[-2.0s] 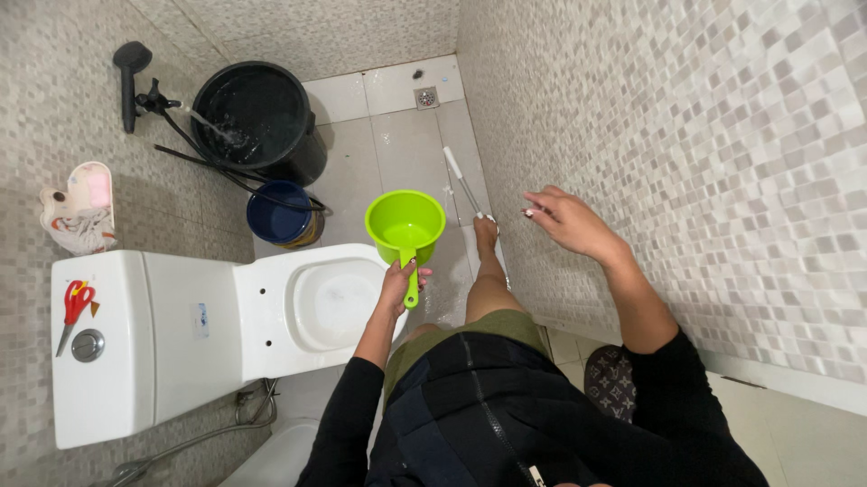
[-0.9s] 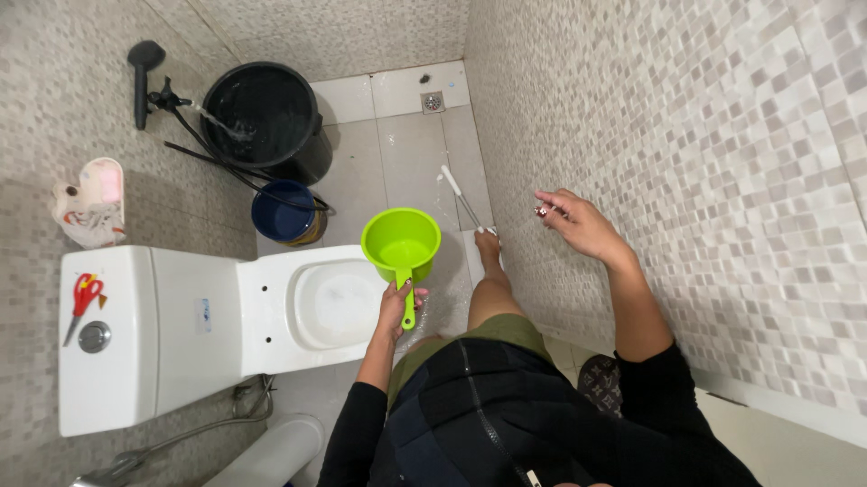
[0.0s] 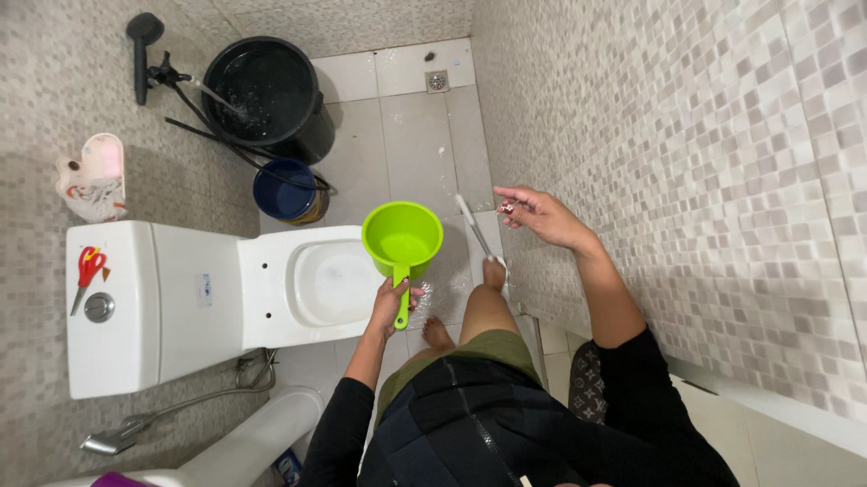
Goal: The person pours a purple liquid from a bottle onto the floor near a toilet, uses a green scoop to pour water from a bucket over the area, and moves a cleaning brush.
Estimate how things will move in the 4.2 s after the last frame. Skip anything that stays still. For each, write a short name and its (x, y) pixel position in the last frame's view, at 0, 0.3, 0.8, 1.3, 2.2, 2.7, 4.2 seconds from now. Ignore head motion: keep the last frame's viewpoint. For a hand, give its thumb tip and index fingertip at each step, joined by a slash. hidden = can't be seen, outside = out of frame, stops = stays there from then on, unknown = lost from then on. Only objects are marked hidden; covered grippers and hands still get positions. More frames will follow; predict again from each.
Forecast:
green plastic scoop: (402, 243) (392, 257) (395, 234) (382, 233) (363, 232) (367, 243) (428, 237)
left hand: (404, 279)/(409, 277) (396, 292)/(401, 292) (400, 273)/(405, 270) (391, 275)/(395, 271) (371, 271)/(376, 268) (376, 280)/(379, 277) (425, 281)/(430, 277)
right hand: (510, 208)/(495, 189) (529, 195)/(516, 178) (548, 211)/(540, 194) (559, 203)/(549, 193) (568, 196)/(560, 185) (564, 190)/(557, 179) (551, 301)/(548, 263)

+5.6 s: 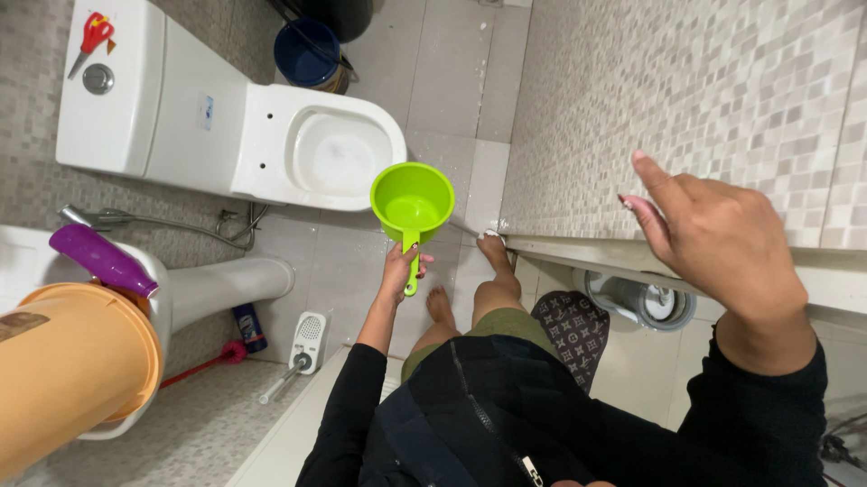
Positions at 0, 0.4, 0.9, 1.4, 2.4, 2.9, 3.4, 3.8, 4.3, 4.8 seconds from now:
green plastic scoop: (412, 207) (407, 219) (415, 238) (428, 222) (413, 211) (398, 230) (401, 229) (400, 219) (398, 225) (368, 241)
left hand: (415, 246)/(420, 244) (409, 257)/(414, 254) (417, 276)/(422, 274) (426, 263)/(430, 260) (416, 261)/(420, 255) (403, 272)/(407, 265) (403, 273)/(407, 267) (399, 271)/(404, 264) (395, 276)/(400, 265) (368, 293)/(375, 283)
right hand: (634, 200)/(645, 158) (630, 192)/(639, 147) (640, 166)/(662, 126) (627, 172)/(645, 126) (671, 163)/(703, 121) (693, 145)/(728, 112) (711, 137)/(738, 106) (606, 231)/(607, 187) (505, 193)/(499, 164) (540, 164)/(538, 130)

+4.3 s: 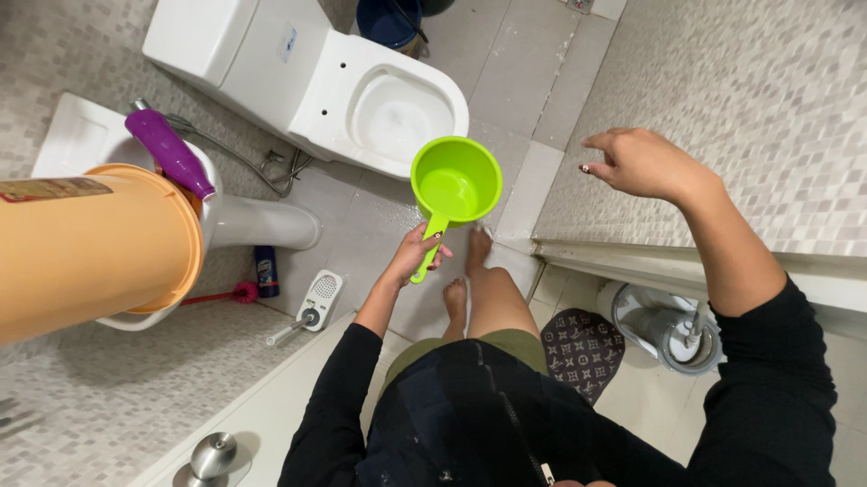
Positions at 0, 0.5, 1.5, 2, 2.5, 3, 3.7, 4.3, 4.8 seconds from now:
green plastic scoop: (455, 185) (422, 194) (382, 161) (436, 91) outside outside outside outside outside
left hand: (439, 234)/(445, 227) (408, 244)/(416, 238) (388, 215)/(393, 208) (429, 142)/(435, 139) (469, 9)/(475, 10) outside outside outside outside
right hand: (588, 165)/(587, 138) (630, 146)/(635, 114) (622, 151)/(615, 114) (617, 56)/(617, 26) outside outside outside outside outside

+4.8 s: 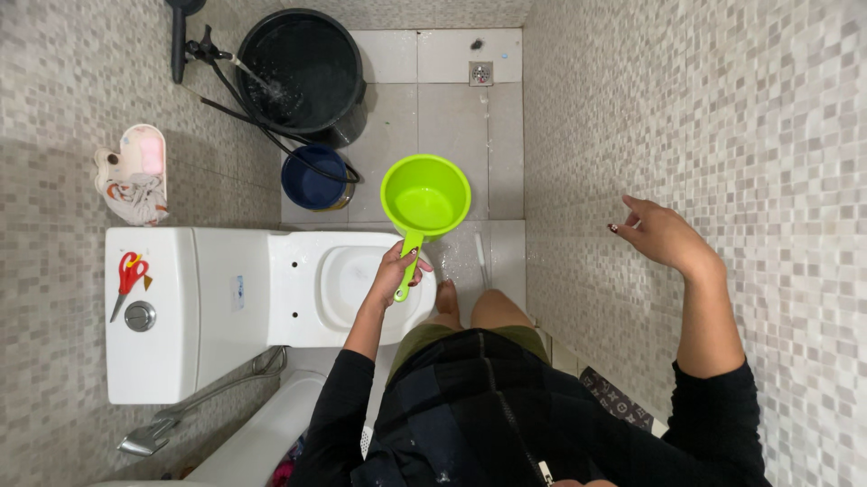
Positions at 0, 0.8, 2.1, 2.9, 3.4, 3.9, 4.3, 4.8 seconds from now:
green plastic scoop: (425, 202) (386, 206) (375, 179) (353, 213) (343, 217) (349, 196) (341, 174) (355, 158)
left hand: (415, 251)/(422, 245) (384, 255)/(390, 249) (391, 229)/(395, 221) (393, 250)/(391, 240) (385, 250)/(384, 241) (387, 228)/(388, 221) (377, 211)/(377, 205) (386, 197)/(386, 190)
right hand: (616, 229)/(630, 197) (618, 231)/(632, 198) (564, 155)/(564, 125) (498, 138)/(484, 101) (485, 118)/(471, 74) (520, 95)/(515, 56) (532, 93)/(536, 52) (516, 120)/(514, 81)

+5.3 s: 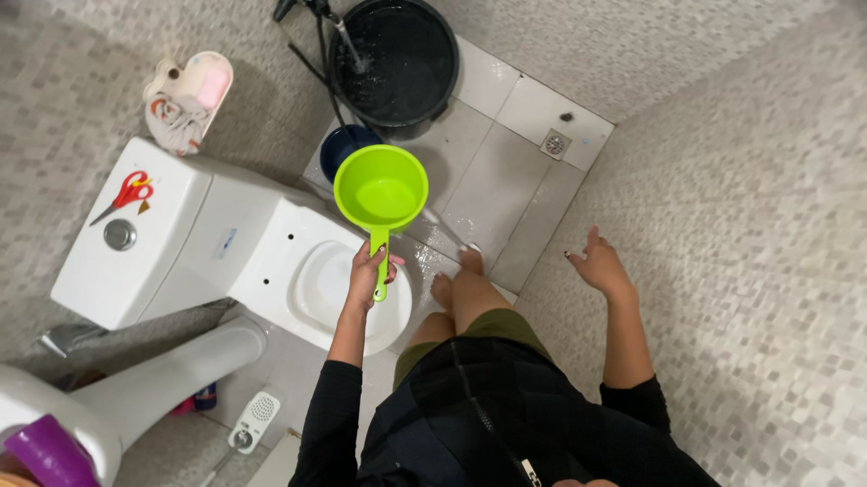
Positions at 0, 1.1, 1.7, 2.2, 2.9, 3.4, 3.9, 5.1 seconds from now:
green plastic scoop: (381, 195) (515, 170) (498, 175) (513, 161) (514, 149) (547, 138) (564, 111) (621, 94)
left hand: (383, 248)/(388, 243) (499, 215)/(504, 213) (486, 220)/(491, 221) (498, 207)/(503, 205) (502, 197)/(507, 196) (533, 181)/(537, 179) (549, 151)/(553, 150) (597, 139)/(600, 142)
right hand: (569, 256)/(598, 227) (661, 243)/(696, 224) (656, 244)/(692, 228) (659, 246)/(694, 229) (676, 221)/(712, 203) (661, 218)/(683, 202) (708, 185)/(735, 172) (767, 139)/(797, 125)

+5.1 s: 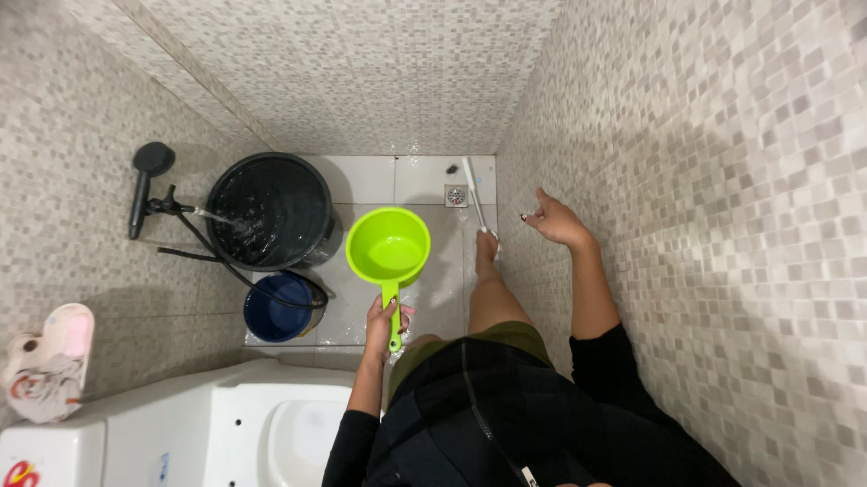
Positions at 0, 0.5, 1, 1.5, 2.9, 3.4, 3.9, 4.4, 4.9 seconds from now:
green plastic scoop: (387, 252) (391, 256) (375, 268) (378, 238) (374, 244) (383, 235) (359, 228) (335, 219) (355, 158)
left hand: (394, 301)/(400, 298) (396, 301)/(402, 298) (383, 312)/(389, 307) (383, 283)/(388, 277) (382, 288)/(388, 285) (391, 278)/(396, 274) (368, 275)/(373, 267) (344, 264)/(349, 260) (354, 214)/(358, 208)
right hand: (525, 218)/(543, 188) (501, 208)/(511, 173) (507, 211)/(521, 181) (526, 214)/(544, 184) (523, 228)/(540, 198) (522, 229)/(534, 197) (510, 224)/(520, 194) (541, 211)/(552, 180) (560, 213)/(568, 180)

